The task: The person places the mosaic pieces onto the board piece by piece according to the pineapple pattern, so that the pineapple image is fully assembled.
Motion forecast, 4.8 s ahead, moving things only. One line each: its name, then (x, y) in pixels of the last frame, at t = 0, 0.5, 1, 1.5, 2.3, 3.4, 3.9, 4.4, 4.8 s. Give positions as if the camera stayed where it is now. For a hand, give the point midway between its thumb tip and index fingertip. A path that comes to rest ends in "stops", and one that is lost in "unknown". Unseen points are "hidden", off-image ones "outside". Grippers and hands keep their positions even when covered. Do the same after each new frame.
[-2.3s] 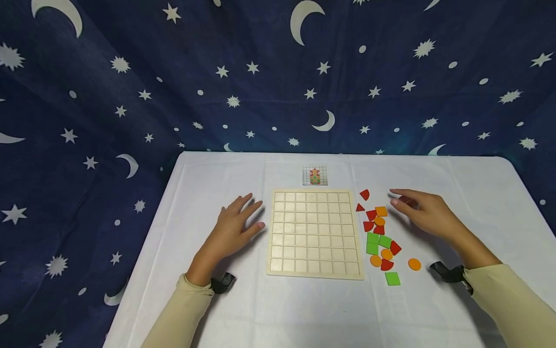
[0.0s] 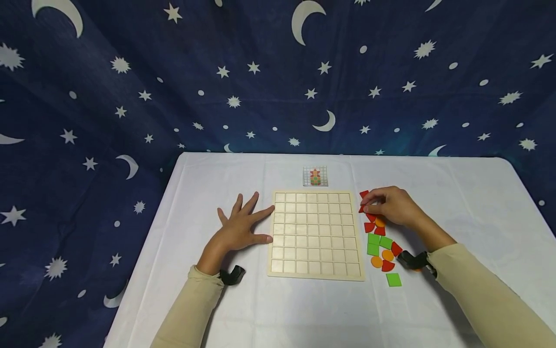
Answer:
small red triangle tile: (361, 210) (353, 204) (329, 203) (313, 204) (311, 207) stops
right hand: (367, 207) (358, 201) (333, 201) (317, 202) (314, 206) (315, 207) (317, 207) (318, 207) (341, 198)

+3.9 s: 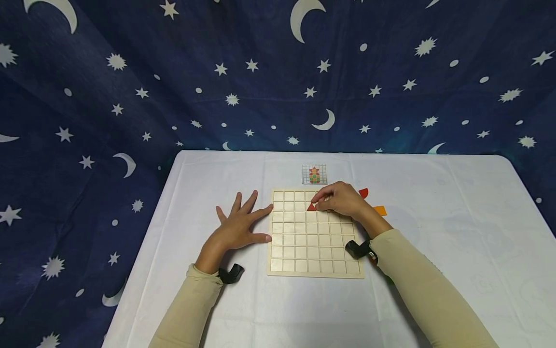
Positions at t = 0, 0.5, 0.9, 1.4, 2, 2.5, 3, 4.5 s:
orange square tile: (381, 210) (381, 210) (381, 210) (381, 210) (381, 210) (381, 211) (382, 212) (322, 218)
right hand: (316, 206) (317, 205) (340, 196) (377, 203) (386, 211) (386, 212) (387, 212) (326, 218)

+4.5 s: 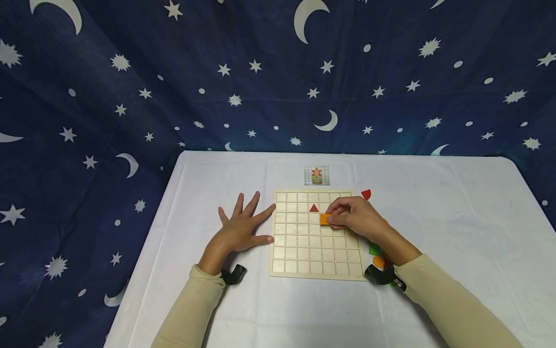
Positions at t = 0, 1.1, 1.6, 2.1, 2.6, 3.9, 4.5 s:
orange square tile: (325, 219) (315, 218) stops
right hand: (329, 219) (318, 218) (318, 219) (319, 219) (320, 219) (368, 187) (370, 193)

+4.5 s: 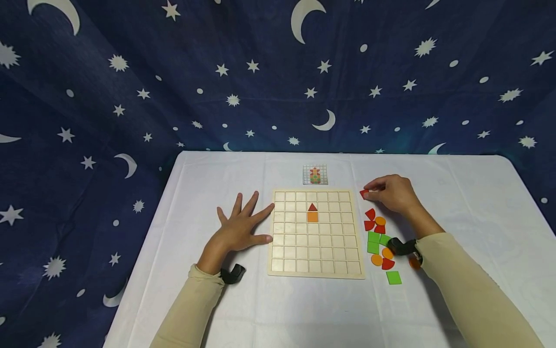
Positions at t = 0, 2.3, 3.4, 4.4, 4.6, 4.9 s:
red quarter-circle tile: (365, 193) (332, 214) (324, 216) stops
right hand: (368, 192) (336, 212) (329, 216) stops

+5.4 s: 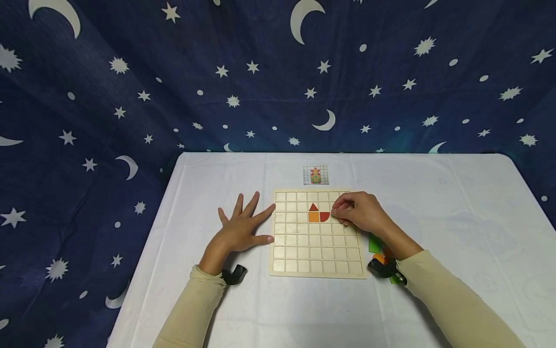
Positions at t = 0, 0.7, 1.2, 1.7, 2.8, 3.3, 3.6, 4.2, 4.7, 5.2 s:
red quarter-circle tile: hidden (371, 215) (371, 215) (370, 211) (307, 214) (303, 215) stops
right hand: (335, 213) (371, 210) (376, 215) (369, 211) (312, 214) stops

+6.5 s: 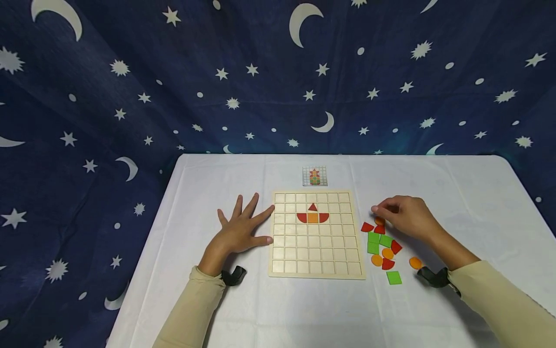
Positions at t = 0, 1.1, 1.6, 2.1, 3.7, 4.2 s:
orange circle tile: (380, 220) (380, 221) (372, 219) (355, 216) (314, 228) (314, 229)
right hand: (378, 212) (384, 222) (374, 219) (354, 217) (317, 228) (318, 229)

